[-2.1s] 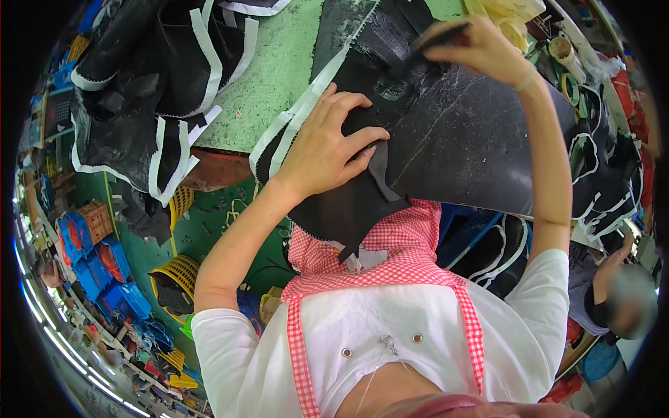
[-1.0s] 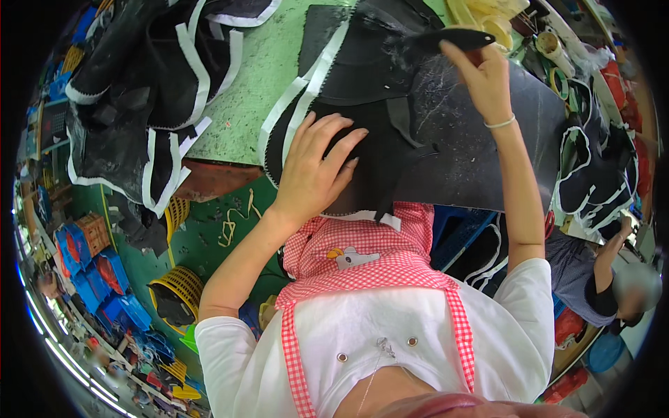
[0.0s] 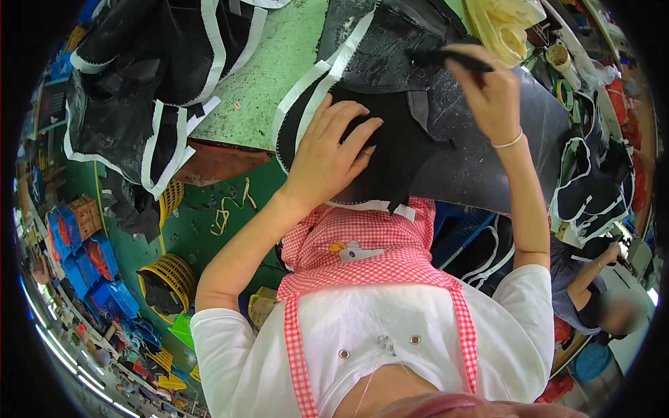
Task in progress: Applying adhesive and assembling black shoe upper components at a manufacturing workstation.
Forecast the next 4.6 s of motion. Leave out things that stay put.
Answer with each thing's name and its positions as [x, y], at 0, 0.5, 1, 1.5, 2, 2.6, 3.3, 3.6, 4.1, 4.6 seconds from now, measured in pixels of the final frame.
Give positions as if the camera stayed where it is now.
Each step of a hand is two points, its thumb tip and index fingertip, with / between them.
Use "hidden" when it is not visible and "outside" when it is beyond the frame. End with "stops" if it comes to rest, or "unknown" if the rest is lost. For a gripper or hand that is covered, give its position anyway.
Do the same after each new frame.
black glue brush: [450, 59] [529, 42] [507, 120] [486, 128] [475, 119] [525, 64] [391, 52] [440, 111] [400, 102] [409, 165]
left hand: [366, 149]/[377, 121] [407, 148]/[415, 119] [385, 160]/[395, 151] [384, 160]/[393, 151] [367, 147]/[367, 130] [340, 131]/[339, 117] [314, 139]/[309, 102] [317, 135]/[316, 98] [318, 139]/[301, 100] [301, 137]/[291, 119]
right hand: [441, 77]/[438, 60] [535, 53]/[534, 57] [504, 125]/[503, 116] [483, 134]/[486, 122] [463, 122]/[459, 108] [518, 70]/[517, 73] [410, 71]/[399, 60] [430, 120]/[438, 109] [401, 107]/[396, 100] [420, 147]/[397, 139]

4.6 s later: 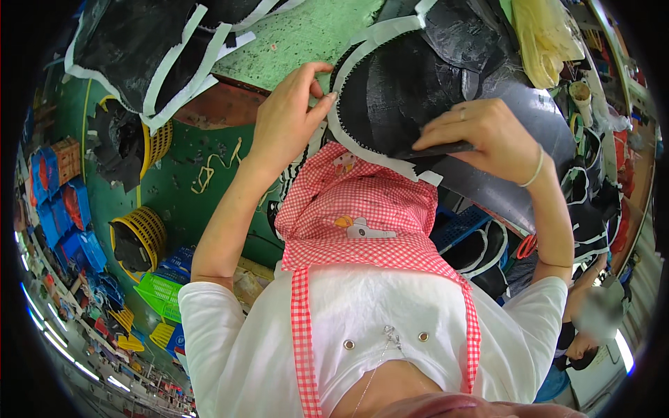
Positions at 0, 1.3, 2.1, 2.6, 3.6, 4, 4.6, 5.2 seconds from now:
black glue brush: [439, 149] [404, 119] [473, 66] [454, 18] [578, 85] [565, 84] [566, 92] [498, 39]
black shoe upper with white trim: [418, 71] [411, 61] [417, 65] [412, 54] hidden hidden hidden hidden
black shoe upper with white trim: hidden hidden hidden hidden [420, 64] [420, 64] [420, 76] [388, 84]
left hand: [331, 97]/[324, 76] [327, 97]/[325, 102] [404, 1]/outside [402, 4]/outside unknown
right hand: [452, 135]/[434, 122] [416, 114]/[383, 101] [469, 64]/[459, 51] [467, 24]/[460, 8] [578, 87]/[578, 92] [564, 83]/[565, 90] [571, 97]/[567, 99] [497, 54]/[504, 54]

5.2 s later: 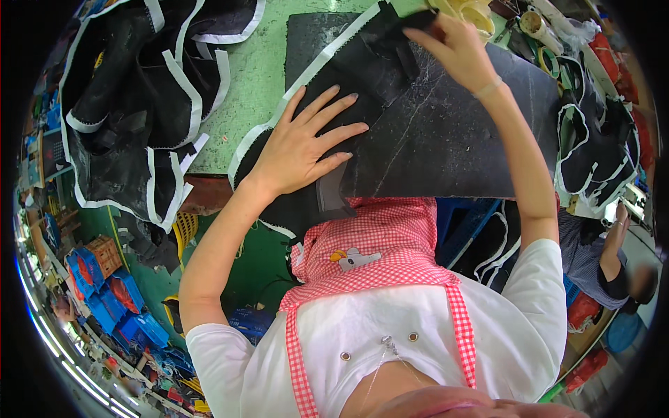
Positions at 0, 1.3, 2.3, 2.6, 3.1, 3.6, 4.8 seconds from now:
black glue brush: [410, 24] [404, 87] [448, 41] [397, 89] [419, 34] [516, 25] [477, 89]
black shoe upper with white trim: [329, 125] [319, 140] [350, 106] [339, 107] stops
left hand: [345, 157]/[363, 127] [340, 145]/[338, 115] [354, 152]/[357, 124] [353, 156]/[360, 126] [359, 136]/[362, 115] [345, 124]/[339, 118] [368, 181]/[380, 161]
right hand: [416, 39]/[426, 35] [403, 78]/[387, 73] [478, 38]/[478, 43] [399, 84]/[397, 70] [418, 50]/[425, 46] [517, 25]/[518, 33] [477, 96]/[476, 91]

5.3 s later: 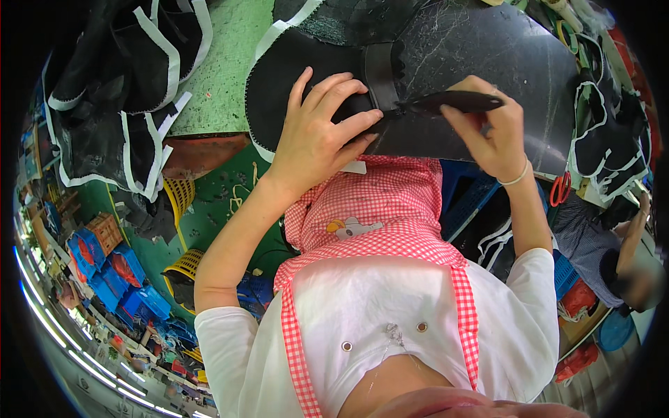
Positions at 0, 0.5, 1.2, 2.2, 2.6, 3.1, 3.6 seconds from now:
black glue brush: [452, 102] [397, 103] outside [389, 9] [362, 57] outside outside
black shoe upper with white trim: [332, 50] [332, 50] [332, 50] [332, 50] [332, 50] [332, 50] [314, 28]
left hand: [362, 135]/[377, 116] [341, 118]/[338, 103] [366, 83]/[362, 63] [336, 103]/[336, 88] [315, 101]/[305, 86] [254, 114]/[258, 108] [276, 116]/[281, 120]
right hand: [449, 107]/[449, 96] [404, 100]/[391, 87] outside [386, 27]/[407, 21] [359, 61]/[346, 48] outside outside

